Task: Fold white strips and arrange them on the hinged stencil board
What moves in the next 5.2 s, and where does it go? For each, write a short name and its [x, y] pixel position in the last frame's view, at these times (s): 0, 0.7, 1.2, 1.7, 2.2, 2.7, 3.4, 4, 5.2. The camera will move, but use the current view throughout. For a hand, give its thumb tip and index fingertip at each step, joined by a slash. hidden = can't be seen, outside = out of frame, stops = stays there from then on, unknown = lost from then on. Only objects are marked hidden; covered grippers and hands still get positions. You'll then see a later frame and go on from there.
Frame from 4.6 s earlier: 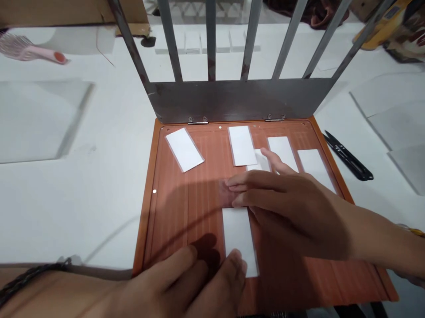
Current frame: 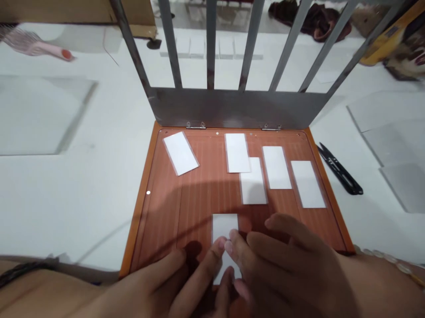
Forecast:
white strip in clear sleeve: [226, 244] outside stops
white strip in clear sleeve: [181, 153] [177, 153] [182, 155] [199, 156] [192, 158] [193, 157] [192, 154] [179, 147] [167, 149]
white strip in clear sleeve: [237, 153] [231, 153] [229, 291] [225, 274] [237, 272] hidden hidden hidden hidden
left hand: [199, 301]/[225, 290] [183, 174]/[169, 140] [182, 167]/[168, 125] [202, 175]/[186, 165] [191, 174]/[179, 167] [195, 175]/[179, 168] [189, 169]/[179, 148] [171, 147]/[155, 125] [155, 153]/[147, 126]
right hand: [241, 266]/[242, 274] [222, 167]/[231, 150] outside [212, 298]/[225, 250] [235, 269]/[245, 232] unknown

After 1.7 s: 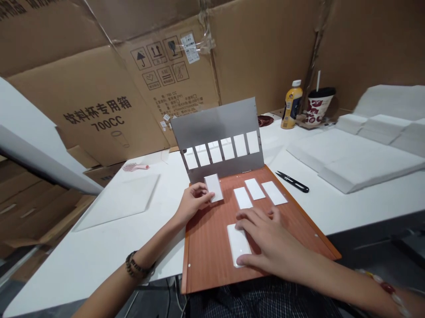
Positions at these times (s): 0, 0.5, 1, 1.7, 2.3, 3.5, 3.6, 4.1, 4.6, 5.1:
white strip in clear sleeve: [214, 187] [211, 189] [212, 188] [211, 189] [205, 188] [200, 192] stops
white strip in clear sleeve: [239, 243] [238, 228] [241, 206] [242, 209] [242, 211] [239, 214] [239, 214] [236, 227] [228, 245] [239, 247]
left hand: [216, 193]/[209, 193] [212, 194]/[207, 194] [213, 193]/[207, 194] [211, 192]/[205, 187] [203, 187]/[195, 181] [197, 192]/[192, 182] [197, 192]/[193, 182] [219, 212]/[220, 209] [216, 231]/[215, 226] [225, 232]/[220, 235]
right hand: [236, 261]/[238, 234] [239, 230]/[238, 212] [241, 207]/[247, 182] [239, 211]/[246, 183] [239, 212]/[247, 185] [237, 215]/[243, 189] [237, 215]/[242, 190] [231, 226]/[235, 201] [223, 248]/[226, 213] [234, 250]/[237, 216]

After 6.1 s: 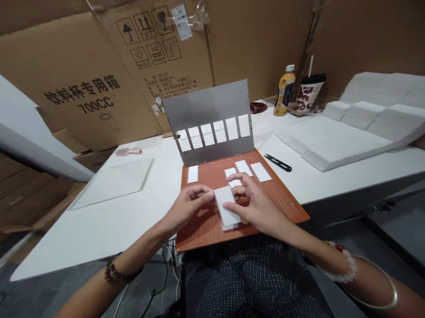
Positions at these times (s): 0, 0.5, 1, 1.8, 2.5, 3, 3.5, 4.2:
white strip in clear sleeve: [230, 227] [233, 222] [235, 217] [203, 166] [181, 174] [166, 179] stops
white strip in clear sleeve: [227, 206] [228, 212] [230, 214] [198, 166] [175, 175] [160, 181] stops
white strip in clear sleeve: [232, 177] [232, 177] [227, 170] [218, 157] [223, 157] [219, 165] stops
white strip in clear sleeve: [244, 169] [244, 169] [244, 169] [244, 169] [244, 169] [241, 169] [228, 154] [222, 166]
left hand: [214, 194]/[216, 196] [233, 226]/[225, 196] [229, 224]/[230, 202] [204, 169]/[199, 160] [167, 178]/[163, 166] [205, 179]/[207, 171] [216, 174]/[215, 171] [223, 174]/[220, 182]
right hand: [226, 205]/[227, 184] [227, 199]/[229, 184] [225, 174]/[226, 160] [217, 159]/[223, 146] [221, 160]/[224, 149] [240, 176]/[242, 164] [223, 153]/[233, 135] [255, 167]/[252, 162]

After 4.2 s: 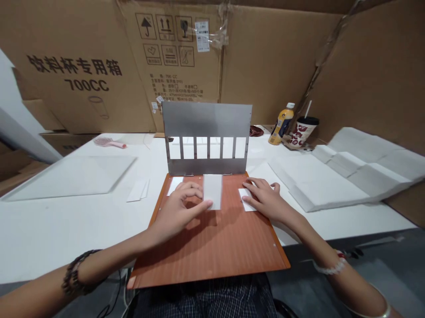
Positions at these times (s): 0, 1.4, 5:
white strip in clear sleeve: [212, 192] [207, 212] [201, 235]
left hand: [211, 200]/[206, 208] [211, 224]/[205, 234] [186, 298]/[205, 269]
right hand: [246, 195]/[242, 188] [228, 211]/[217, 215] [211, 219]/[204, 229]

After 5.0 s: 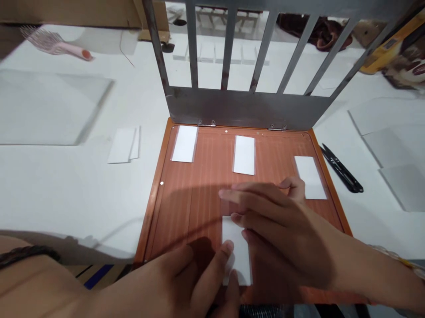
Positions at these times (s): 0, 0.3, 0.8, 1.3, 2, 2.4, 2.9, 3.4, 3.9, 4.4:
white strip in clear sleeve: [236, 250] [236, 250] [237, 250] [237, 250] [237, 250] [236, 250] [238, 254] [241, 272] [245, 279] [55, 165]
white strip in clear sleeve: [310, 177] [310, 177] [310, 177] [310, 177] [310, 177] [310, 177] [307, 175] [372, 179] hidden [261, 248]
left hand: [209, 314]/[236, 283] [211, 306]/[242, 283] [215, 309]/[234, 274] [200, 312]/[222, 287] unknown
right hand: [253, 221]/[235, 227] [253, 206]/[241, 197] [251, 240]/[239, 242] [261, 262]/[256, 275] [259, 264]/[251, 273] unknown

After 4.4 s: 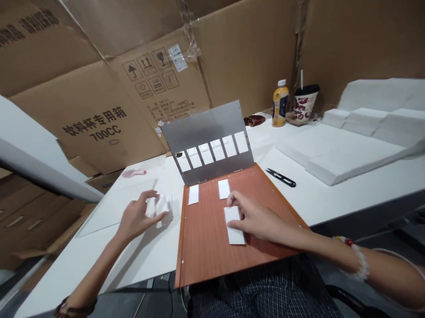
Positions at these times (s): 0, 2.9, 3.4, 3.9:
white strip in clear sleeve: [158, 207] [171, 201] stops
white strip in clear sleeve: [234, 225] [233, 236] [228, 228] [228, 229]
left hand: [168, 210]/[159, 196] [224, 253]/[228, 250] [224, 250]/[228, 252] [224, 253]/[228, 255]
right hand: [233, 222]/[231, 210] [229, 191]/[223, 190] [232, 208]/[220, 211] [236, 211]/[221, 209]

